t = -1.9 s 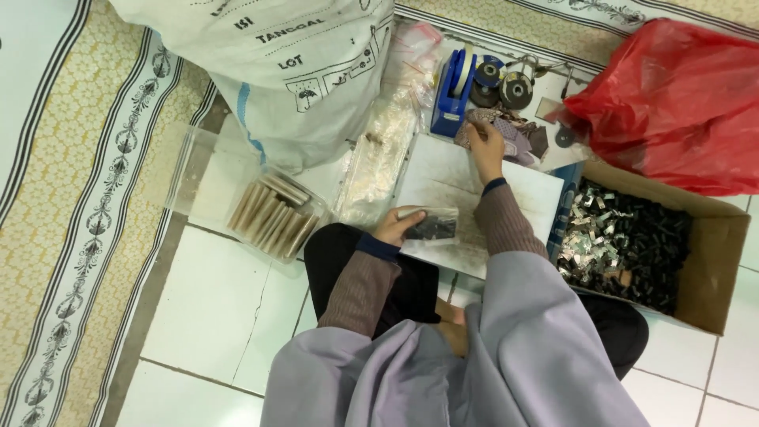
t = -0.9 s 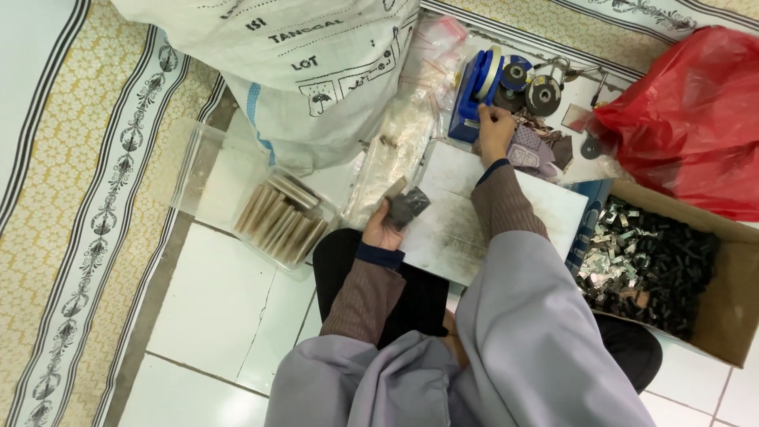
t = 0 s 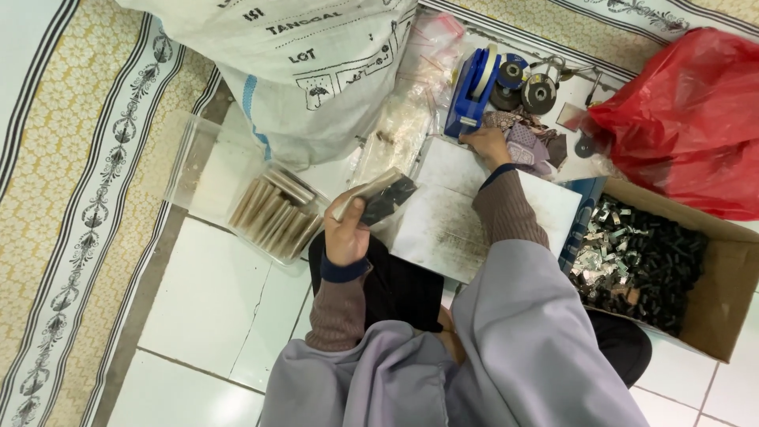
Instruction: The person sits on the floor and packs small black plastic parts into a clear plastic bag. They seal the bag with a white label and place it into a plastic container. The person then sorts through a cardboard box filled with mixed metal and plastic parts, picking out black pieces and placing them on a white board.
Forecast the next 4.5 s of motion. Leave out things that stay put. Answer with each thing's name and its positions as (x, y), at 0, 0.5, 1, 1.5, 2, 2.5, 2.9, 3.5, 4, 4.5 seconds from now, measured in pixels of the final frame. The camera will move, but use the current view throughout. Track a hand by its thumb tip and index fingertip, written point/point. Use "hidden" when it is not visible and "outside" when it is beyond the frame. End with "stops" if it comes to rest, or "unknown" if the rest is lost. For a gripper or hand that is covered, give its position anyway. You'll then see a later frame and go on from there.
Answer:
clear plastic bag of black parts: (379, 198) (390, 202) (391, 204) (395, 221) (438, 268) (457, 282) (471, 284) (472, 293) (492, 313) (491, 326)
left hand: (359, 198)/(363, 188) (371, 202)/(375, 192) (375, 204)/(379, 192) (380, 216)/(383, 205) (435, 262)/(440, 245) (451, 285)/(459, 268) (471, 287)/(475, 277) (458, 284)/(461, 279) (510, 342)/(482, 298) (505, 326)/(505, 294)
right hand: (457, 137)/(464, 136) (459, 141)/(468, 142) (476, 139)/(477, 141) (508, 179)/(504, 178) (445, 273)/(438, 273) (463, 287)/(456, 286) (469, 282)/(467, 283) (471, 309)/(511, 291) (504, 302)/(523, 291) (515, 321)/(516, 320)

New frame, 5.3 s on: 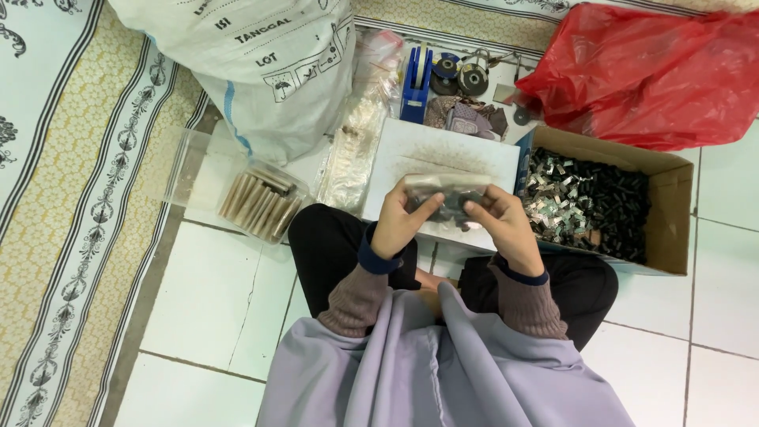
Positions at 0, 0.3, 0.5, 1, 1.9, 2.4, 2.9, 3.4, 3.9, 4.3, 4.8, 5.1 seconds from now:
clear plastic bag of black parts: (446, 198) (452, 191) (458, 194) (449, 207) (415, 218) (344, 225) (314, 170) (321, 165) (293, 173) stops
left hand: (443, 194)/(438, 182) (440, 198)/(411, 160) (449, 214)/(433, 171) (427, 193)/(435, 182) (408, 212)/(403, 205) (320, 222)/(319, 216) (287, 187)/(291, 174) (280, 179)/(279, 177) (283, 184)/(285, 188) (288, 191)/(288, 188) (274, 193)/(255, 184) (279, 200)/(257, 187)
right hand: (460, 204)/(461, 205) (469, 198)/(468, 193) (463, 204)/(471, 196) (478, 208)/(504, 168) (429, 209)/(425, 193) (334, 233)/(326, 201) (313, 169)/(314, 168) (315, 163)/(316, 163) (283, 174)/(282, 170) (292, 183)/(291, 179) (288, 185)/(292, 180) (294, 181)/(293, 179)

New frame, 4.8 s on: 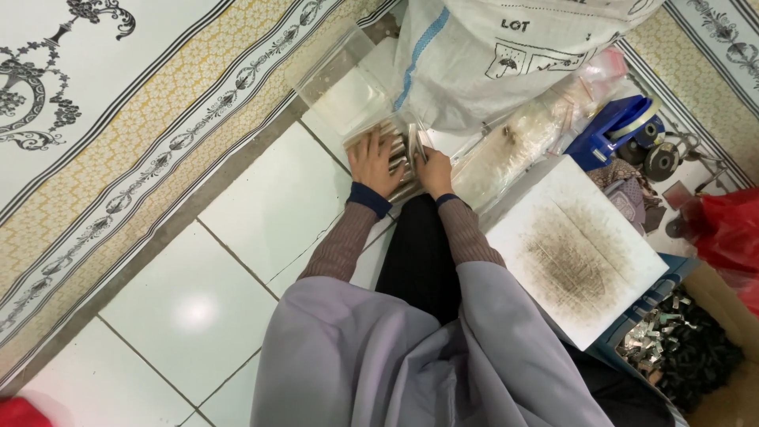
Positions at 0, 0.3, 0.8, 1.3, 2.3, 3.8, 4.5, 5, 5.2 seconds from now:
clear plastic bag of black parts: (416, 145) (417, 143) (409, 135) (411, 133) (443, 176) stops
left hand: (405, 159)/(392, 137) (405, 169)/(391, 142) (402, 166)/(393, 142) (396, 171)/(395, 150) (612, 320)/(625, 300) (617, 325)/(629, 323) (660, 342)/(665, 337) (660, 350)/(660, 343) (641, 344)/(647, 338)
right hand: (416, 153)/(419, 149) (423, 153)/(422, 148) (414, 146)/(417, 132) (409, 156)/(408, 143) (660, 356)/(672, 344) (643, 349)/(642, 349) (714, 375)/(704, 369) (662, 349)/(663, 348) (671, 353)/(671, 351)

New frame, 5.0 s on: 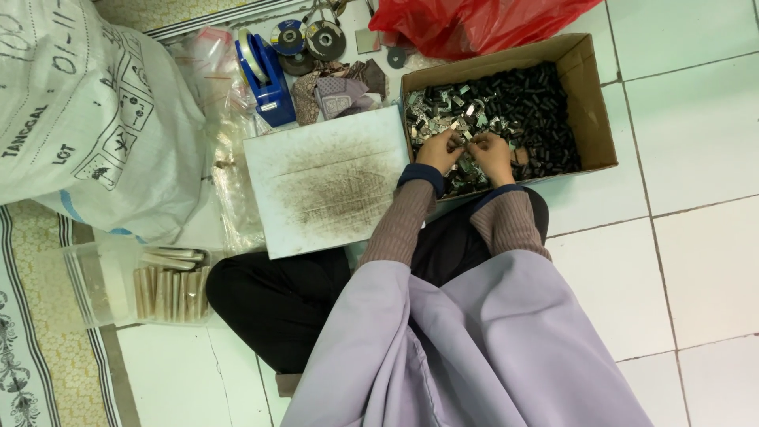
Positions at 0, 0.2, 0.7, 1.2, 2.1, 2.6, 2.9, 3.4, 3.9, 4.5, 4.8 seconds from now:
left hand: (462, 148)/(459, 142) (456, 157)/(457, 146) (478, 148)/(482, 139) (475, 125)/(473, 126) (457, 137)/(461, 134) (462, 127)/(450, 124) (462, 163)/(459, 158) (428, 199)/(429, 203) (447, 196)/(449, 189) (451, 187)/(452, 180) (453, 184)/(455, 176)
right hand: (470, 142)/(474, 138) (473, 139)/(476, 134) (536, 150)/(543, 134) (482, 135)/(486, 122) (500, 136)/(508, 120) (506, 171)/(514, 161) (516, 163)/(518, 162) (499, 187)/(505, 188) (499, 184)/(502, 184) (496, 181)/(499, 179) (494, 181)/(497, 178)

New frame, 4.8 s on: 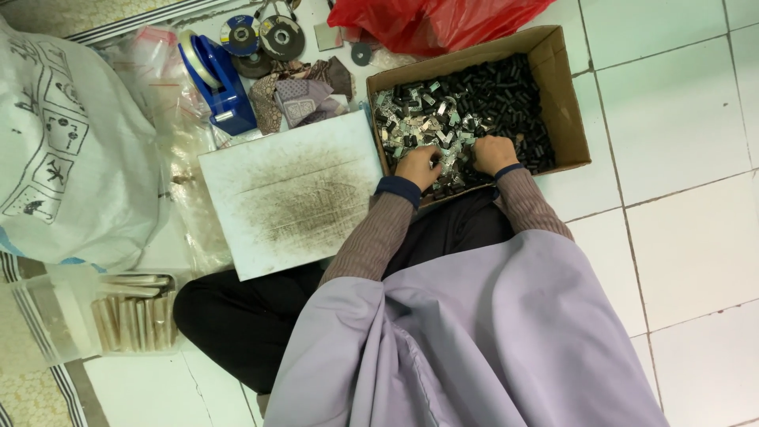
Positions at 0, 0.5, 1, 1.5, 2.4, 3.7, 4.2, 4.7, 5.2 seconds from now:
left hand: (440, 165)/(441, 157) (401, 161)/(402, 146) (305, 199)/(286, 183) (310, 200)/(299, 187) (467, 159)/(469, 148) (451, 148)/(453, 141) (453, 128)/(448, 134) (455, 127)/(454, 118) (438, 135)/(440, 124)
right hand: (479, 160)/(482, 156) (455, 145)/(461, 141) (311, 206)/(317, 199) (314, 204)/(315, 193) (481, 154)/(486, 152) (467, 157)/(475, 153) (474, 154)/(482, 153) (467, 145)/(478, 143) (472, 132)/(473, 126)

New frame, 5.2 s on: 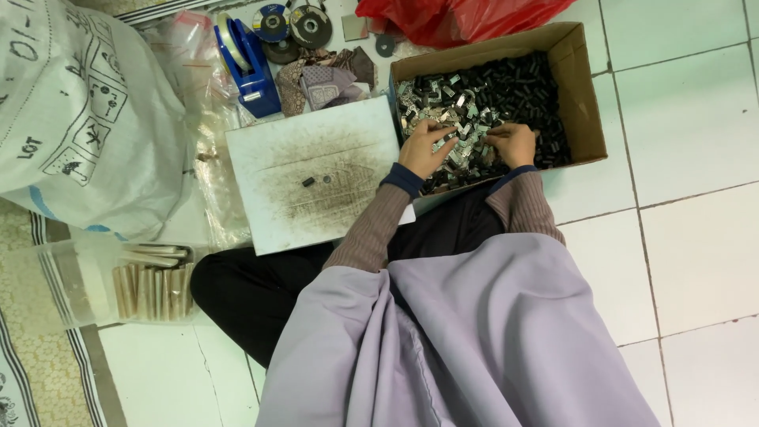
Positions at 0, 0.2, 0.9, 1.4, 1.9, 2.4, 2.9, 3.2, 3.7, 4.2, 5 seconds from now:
small black plastic piece: hidden hidden (286, 188) (300, 182) stops
small black plastic piece: hidden hidden hidden hidden hidden hidden hidden hidden (470, 139) (404, 176) (318, 202)
left hand: (453, 137)/(455, 127) (438, 135)/(439, 121) (297, 177)/(293, 169) (313, 184)/(298, 168) (390, 162)/(385, 150) (477, 153)/(480, 152) (472, 167)/(473, 170) (474, 169)/(475, 169) (488, 134)/(482, 131) (416, 167)/(415, 162) (326, 194)/(321, 198)
right hand: (486, 137)/(487, 131) (468, 128)/(468, 120) (327, 176)/(323, 172) (336, 186)/(326, 170) (451, 133)/(461, 123) (486, 159)/(493, 157) (490, 159)/(493, 163) (494, 160)/(497, 162) (490, 128)/(488, 122) (420, 166)/(419, 142) (339, 189)/(330, 165)

